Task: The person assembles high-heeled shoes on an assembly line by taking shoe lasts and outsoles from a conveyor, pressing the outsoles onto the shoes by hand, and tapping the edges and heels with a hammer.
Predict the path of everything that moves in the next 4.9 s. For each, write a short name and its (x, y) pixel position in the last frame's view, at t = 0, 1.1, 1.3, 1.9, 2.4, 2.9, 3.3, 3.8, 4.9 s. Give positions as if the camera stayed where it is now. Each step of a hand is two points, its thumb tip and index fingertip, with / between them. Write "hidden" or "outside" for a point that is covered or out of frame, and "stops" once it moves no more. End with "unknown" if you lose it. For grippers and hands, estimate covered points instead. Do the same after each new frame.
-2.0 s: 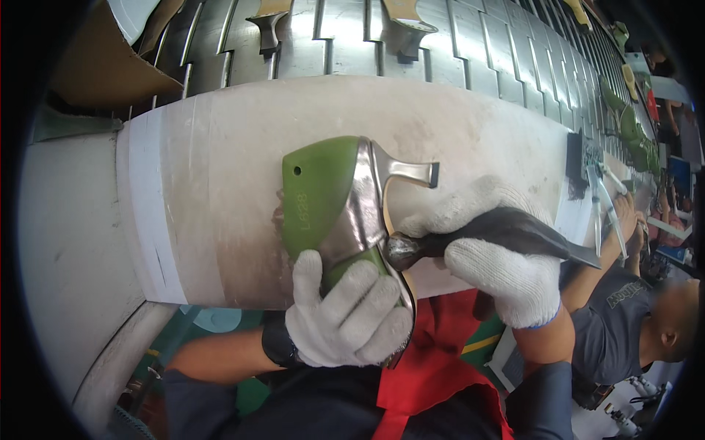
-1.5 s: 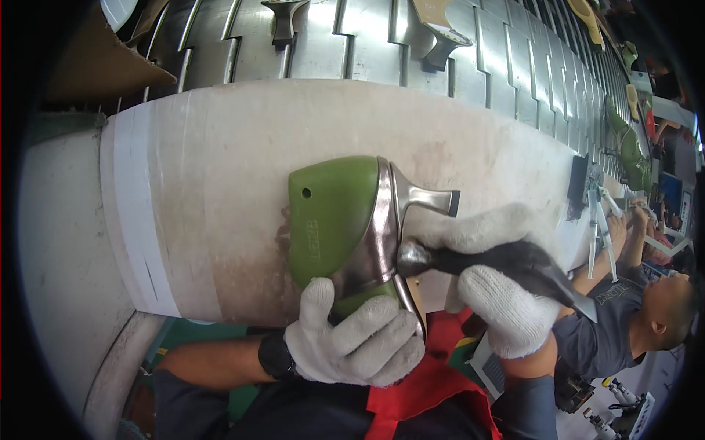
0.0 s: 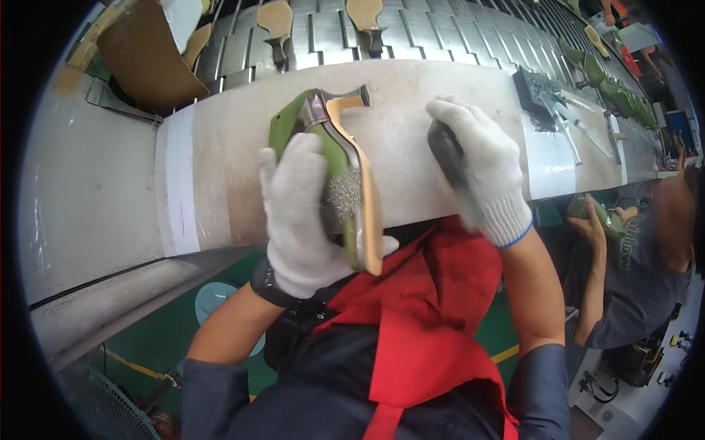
dark metal cobbler's hammer: (449, 159) (485, 128) stops
silver heeled shoe on green last: (331, 170) (461, 16) (476, 20) stops
silver shoe upper on green last: hidden outside outside outside outside outside (307, 12) (282, 149) (208, 158)
tan outsole with silver heel: (366, 20) (366, 20) (366, 20) (419, 17) (447, 47) (440, 43) (444, 61) (445, 76) (438, 175)
left hand: (386, 233)/(311, 145) (364, 220)/(353, 177) (363, 148)/(357, 109) (413, 22)/(415, 10) outside outside (302, 72)/(246, 9) (258, 210)/(210, 167) (172, 170)/(157, 135)
right hand: (449, 137)/(438, 109) (462, 39)/(487, 32) (420, 132)/(426, 97) (452, 76)/(472, 46) (451, 73)/(440, 62) (441, 75)/(436, 48) (443, 63)/(446, 44) (413, 135)/(428, 108) (455, 243)/(457, 216)

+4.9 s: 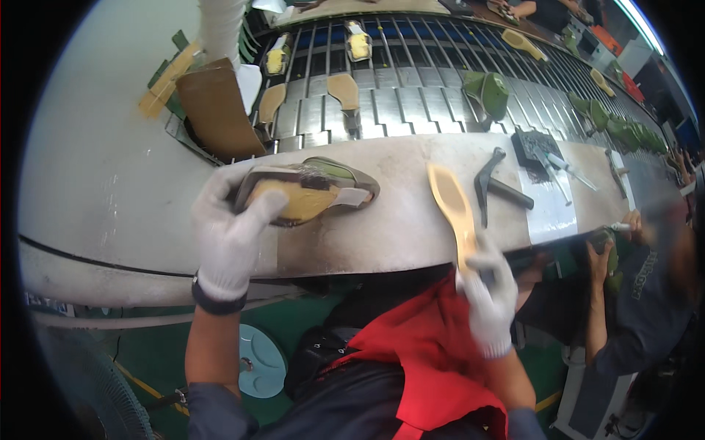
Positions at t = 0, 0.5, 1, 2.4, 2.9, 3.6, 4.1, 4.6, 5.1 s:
silver shoe upper on green last: (308, 192) (352, 155) (379, 199) (370, 192) (371, 184) (384, 159) (331, 202) (289, 214) (284, 197)
tan outsole with silver heel: (456, 220) (441, 266) (431, 285) (387, 247) (400, 210) (417, 173) (340, 238) (289, 237) (268, 218)
left hand: (283, 194)/(271, 170) (329, 92)/(334, 70) (383, 178)/(385, 130) (384, 214)/(402, 169) (333, 97)/(413, 121) (383, 157)/(390, 93) (279, 193)/(306, 168) (285, 184)/(274, 169) (287, 202)/(255, 147)
right hand: (468, 269)/(470, 249) (442, 287)/(444, 264) (415, 312)/(397, 288) (387, 270)/(369, 274) (406, 220)/(384, 228) (426, 170)/(407, 177) (364, 263)/(367, 263) (308, 283)/(319, 272) (306, 261)/(323, 253)

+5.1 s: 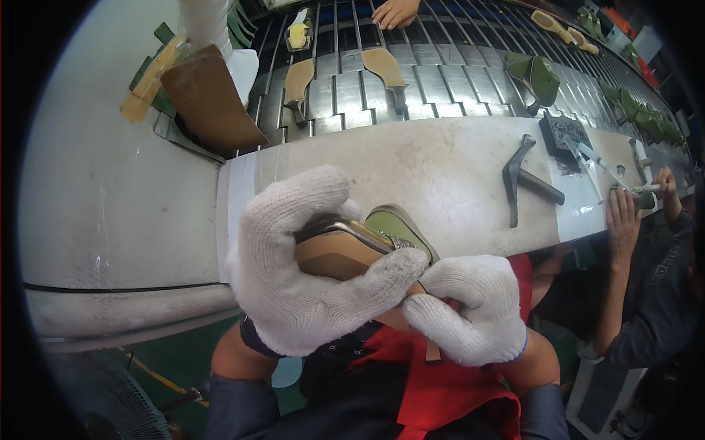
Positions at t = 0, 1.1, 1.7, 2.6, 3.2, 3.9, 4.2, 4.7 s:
silver shoe upper on green last: (374, 242) (411, 231) (384, 201) (401, 214) (395, 219) (356, 207) (362, 205) (365, 203)
tan outsole with silver heel: (358, 269) (416, 248) (383, 238) (421, 223) (415, 222) (373, 216) (381, 227) (375, 232)
left hand: (381, 249)/(341, 190) (395, 138)/(415, 156) (328, 132)/(415, 172) (405, 119)/(420, 131) (401, 120)/(416, 129) (342, 217)/(319, 174) (352, 258)/(334, 228) (359, 236)/(343, 173)
right hand: (401, 304)/(414, 291) (439, 242)/(446, 187) (408, 241)/(386, 193) (414, 175)/(425, 196) (390, 180)/(414, 169) (384, 228)/(386, 178) (402, 222)/(371, 172) (397, 213)/(395, 202)

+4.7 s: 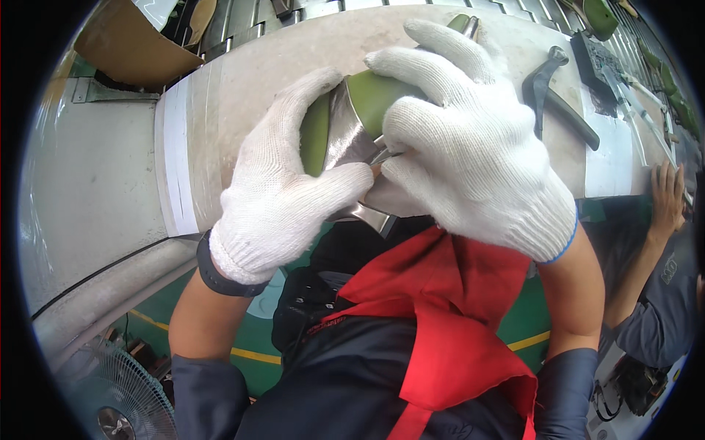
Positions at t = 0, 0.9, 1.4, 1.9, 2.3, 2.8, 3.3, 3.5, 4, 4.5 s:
dark metal cobbler's hammer: (543, 91) (543, 91) (555, 162) (532, 140) (546, 106) (549, 36) (491, 166) (451, 197) (434, 211) (383, 228)
silver shoe upper on green last: (369, 115) (388, 108) (412, 99) (419, 98) (418, 92) (419, 97) (415, 94) (408, 99) (365, 100) (360, 99)
tan outsole with silver heel: (386, 159) (403, 150) (440, 108) (440, 104) (440, 91) (441, 94) (437, 80) (428, 95) (391, 126) (375, 130)
left hand: (361, 167)/(333, 73) (354, 158)/(352, 74) (407, 139)/(426, 23) (412, 155)/(446, 32) (408, 149)/(441, 32) (396, 163)/(428, 37) (412, 160)/(423, 27) (403, 157)/(418, 27) (336, 136)/(350, 54) (330, 130)/(342, 59)
right hand: (418, 131)/(417, 116) (459, 96)/(461, 47) (529, 127)/(532, 96) (489, 130)/(482, 102) (488, 114)/(492, 64) (499, 37)/(483, 17) (437, 153)/(445, 101) (407, 173)/(430, 133) (399, 172)/(404, 137) (350, 207)/(347, 169)

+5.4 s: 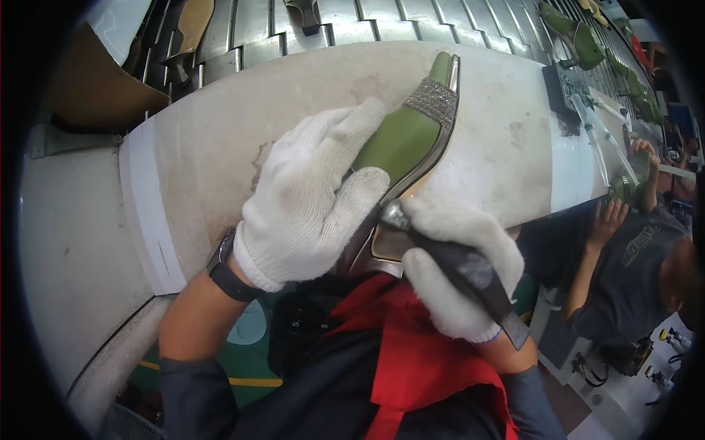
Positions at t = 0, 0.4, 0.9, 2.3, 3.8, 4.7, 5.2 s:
dark metal cobbler's hammer: (457, 267) (536, 198) (507, 92) (465, 308) (465, 319) (452, 335) (472, 256)
silver shoe upper on green last: (397, 154) (410, 151) (406, 138) (322, 251) (292, 222) (303, 230) (300, 209)
tan outsole with silver heel: (419, 184) (431, 160) (433, 142) (368, 255) (340, 221) (349, 230) (345, 207)
left hand: (364, 173)/(371, 104) (432, 173)/(405, 76) (423, 155)/(402, 61) (370, 259)/(349, 244) (337, 273)/(336, 261) (340, 265)/(326, 249) (348, 274)/(335, 265)
right hand: (406, 250)/(422, 218) (504, 182)/(506, 137) (473, 68)/(464, 58) (444, 314)/(431, 288) (412, 330)/(398, 302) (405, 349)/(415, 315) (405, 273)/(399, 233)

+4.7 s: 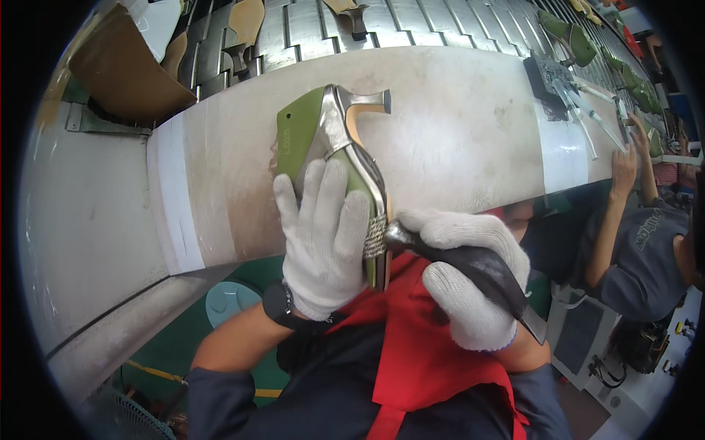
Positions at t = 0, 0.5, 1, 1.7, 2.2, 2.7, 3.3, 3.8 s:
dark metal cobbler's hammer: (471, 267) (460, 160) (401, 86) (405, 93) (487, 218) (510, 229) (459, 120) (459, 120)
silver shoe upper on green last: (339, 181) (323, 153) (326, 168) (302, 158) (326, 185) (318, 187) (201, 179) (291, 92)
tan outsole with silver heel: (377, 181) (372, 172) (386, 183) (366, 182) (381, 196) (367, 193) (181, 159) hidden
left hand: (367, 223)/(360, 186) (374, 233)/(365, 208) (390, 238)/(378, 227) (377, 232)/(360, 201) (353, 225)/(384, 159) (355, 220)/(363, 163) (179, 155)/(238, 103) (251, 51)/(246, 65)
right hand: (430, 277)/(437, 232) (425, 189)/(418, 167) (388, 135)/(375, 117) (374, 122)/(369, 112) (443, 218)/(436, 192) (487, 212)/(457, 176) (402, 213)/(396, 142) (326, 157)/(359, 80)

